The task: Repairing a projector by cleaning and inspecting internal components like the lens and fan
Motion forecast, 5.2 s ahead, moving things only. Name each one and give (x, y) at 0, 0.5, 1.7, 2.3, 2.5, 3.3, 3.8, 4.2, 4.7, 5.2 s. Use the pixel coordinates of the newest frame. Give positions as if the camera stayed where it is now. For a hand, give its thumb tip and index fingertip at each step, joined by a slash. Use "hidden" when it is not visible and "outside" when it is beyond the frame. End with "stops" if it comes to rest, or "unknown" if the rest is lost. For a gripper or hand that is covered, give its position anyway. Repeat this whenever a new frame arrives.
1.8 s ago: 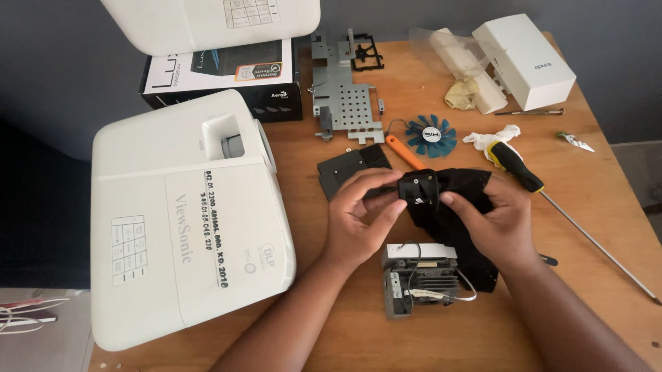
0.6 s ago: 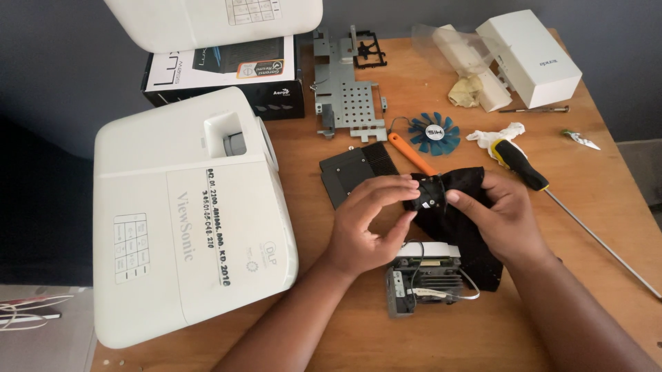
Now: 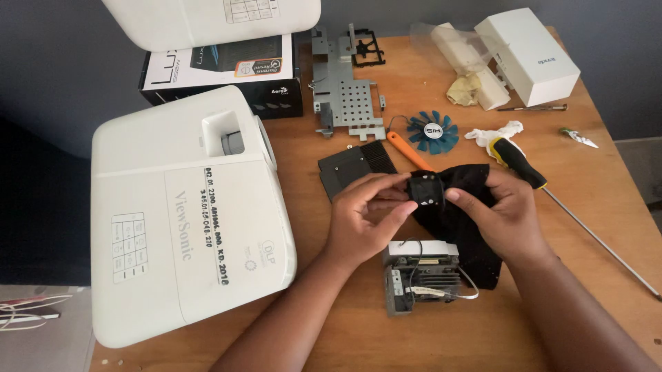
black projector lens assembly: (425, 190) (425, 193) (419, 202) (418, 196) (422, 193) (424, 204) (428, 199) (426, 200) (436, 191) (433, 191)
black cleaning cloth: (463, 221) (464, 222) (463, 221) (462, 212) (460, 204) (463, 205) (468, 206) (466, 206) (472, 202) (472, 201)
left hand: (414, 205)/(410, 178) (415, 209)/(411, 179) (409, 204)/(402, 195) (403, 201)/(404, 181) (407, 205)/(405, 178) (404, 206)/(406, 191) (378, 215)/(382, 180) (378, 235)/(381, 211) (361, 213)/(368, 219) (367, 217)/(371, 223)
right hand: (449, 190)/(450, 185) (448, 192)/(451, 188) (439, 196)/(442, 196) (438, 197)/(442, 192) (427, 213)/(444, 191) (428, 231)/(440, 182) (432, 228)/(447, 179) (432, 228)/(444, 179) (442, 214)/(456, 171) (439, 215)/(453, 173)

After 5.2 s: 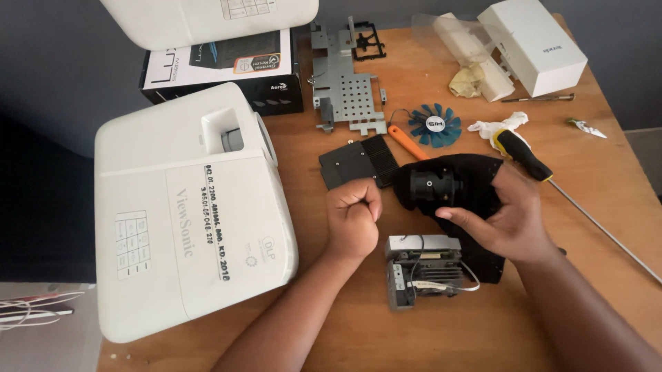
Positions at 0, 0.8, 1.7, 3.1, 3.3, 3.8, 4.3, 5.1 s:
black projector lens assembly: (432, 187) (426, 194) (407, 183) stops
black cleaning cloth: (472, 196) (469, 202) (459, 206) (450, 209) stops
left hand: (366, 214)/(370, 220) (415, 202)/(410, 176) (403, 200)/(394, 173) stops
right hand: (438, 211)/(452, 168) (432, 212)/(446, 182) (477, 164)/(467, 199) (450, 187)/(453, 213) (452, 186)/(454, 214) (454, 185)/(459, 215) (457, 183)/(456, 210) (461, 180)/(445, 191)

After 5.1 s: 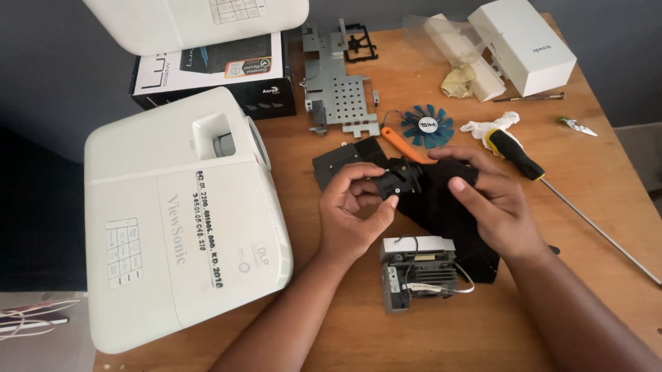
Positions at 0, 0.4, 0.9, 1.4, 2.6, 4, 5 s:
right hand: (454, 180)/(439, 191) (448, 182)/(435, 189) (452, 181)/(438, 191) (451, 181)/(436, 191) (450, 180)/(436, 190) (464, 173)/(461, 161) (449, 183)/(449, 189)

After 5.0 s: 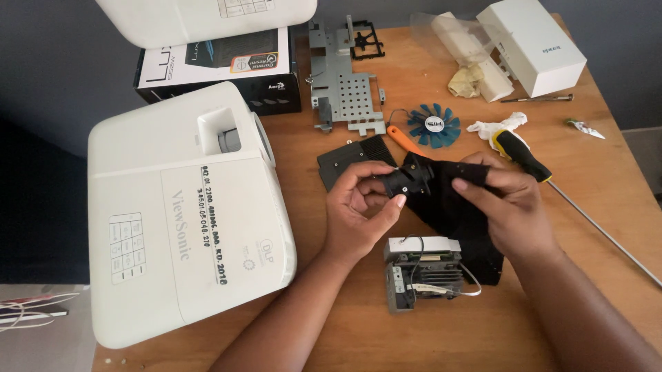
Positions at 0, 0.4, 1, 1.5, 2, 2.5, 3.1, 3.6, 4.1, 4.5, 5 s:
black projector lens assembly: (408, 179) (407, 180) (406, 178) (410, 179) (424, 190) (424, 193) (425, 192) (427, 196) (429, 198) (432, 195) (431, 192)
black cleaning cloth: (456, 211) (453, 213) (451, 213) (453, 213) (471, 211) stops
left hand: (403, 199)/(390, 174) (404, 198)/(391, 174) (404, 198)/(389, 174) (406, 199)/(391, 174) (416, 209)/(407, 180) (420, 211)/(410, 177) (422, 208)/(409, 171) (424, 214)/(412, 173) (416, 212)/(407, 180) (420, 206)/(415, 175) (425, 213)/(414, 178)
right hand: (456, 183)/(456, 189) (449, 187)/(455, 200) (449, 188)/(449, 195) (454, 186)/(463, 195) (437, 221)/(456, 160) (432, 217)/(438, 167) (429, 216)/(433, 169) (432, 218)/(436, 175) (435, 221)/(434, 176) (434, 221)/(437, 168) (435, 213)/(437, 168)

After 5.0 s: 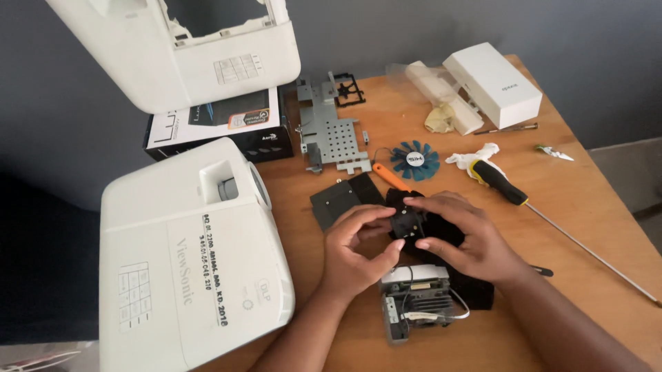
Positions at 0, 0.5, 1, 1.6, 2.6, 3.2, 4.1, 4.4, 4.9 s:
right hand: (415, 242)/(411, 201) (415, 244)/(412, 205) (416, 250)/(414, 202) (416, 246)/(414, 205) (416, 245)/(416, 202) (419, 247)/(415, 204) (422, 246)/(415, 207) (423, 245)/(415, 208) (429, 227)/(417, 197)

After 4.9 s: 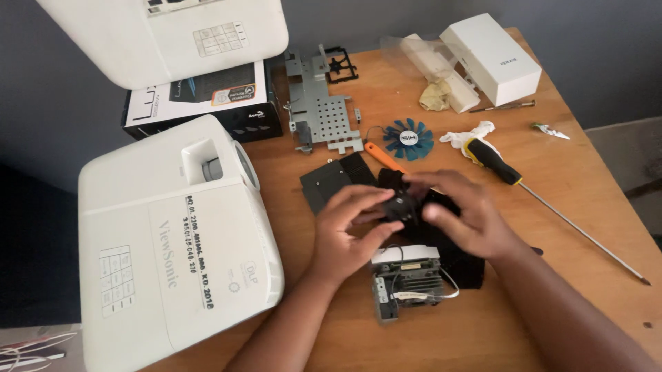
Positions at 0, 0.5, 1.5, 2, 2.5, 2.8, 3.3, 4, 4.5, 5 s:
black projector lens assembly: (401, 208) (378, 196) (363, 190) (357, 187) (355, 186) (361, 183) (369, 186) (375, 196) (362, 202) (361, 204)
black cleaning cloth: (443, 240) (443, 240) (443, 240) (443, 240) (424, 225) (419, 206) (415, 217) (419, 226) (396, 188) (393, 184)
left hand: (400, 224)/(388, 190) (376, 211)/(361, 184) (350, 199)/(348, 183) (337, 192)/(342, 178) (344, 191)/(340, 171) (358, 193)/(349, 173) (372, 198)/(358, 176) (389, 207)/(359, 181) (378, 212)/(358, 193) (372, 213)/(357, 195)
right hand: (422, 209)/(410, 178) (475, 178)/(462, 204) (462, 122)/(456, 109) (474, 140)/(469, 127) (387, 198)/(394, 191) (410, 173)/(414, 166) (391, 187)/(395, 181) (393, 194)/(397, 193) (383, 219)/(388, 210) (379, 223)/(385, 204)

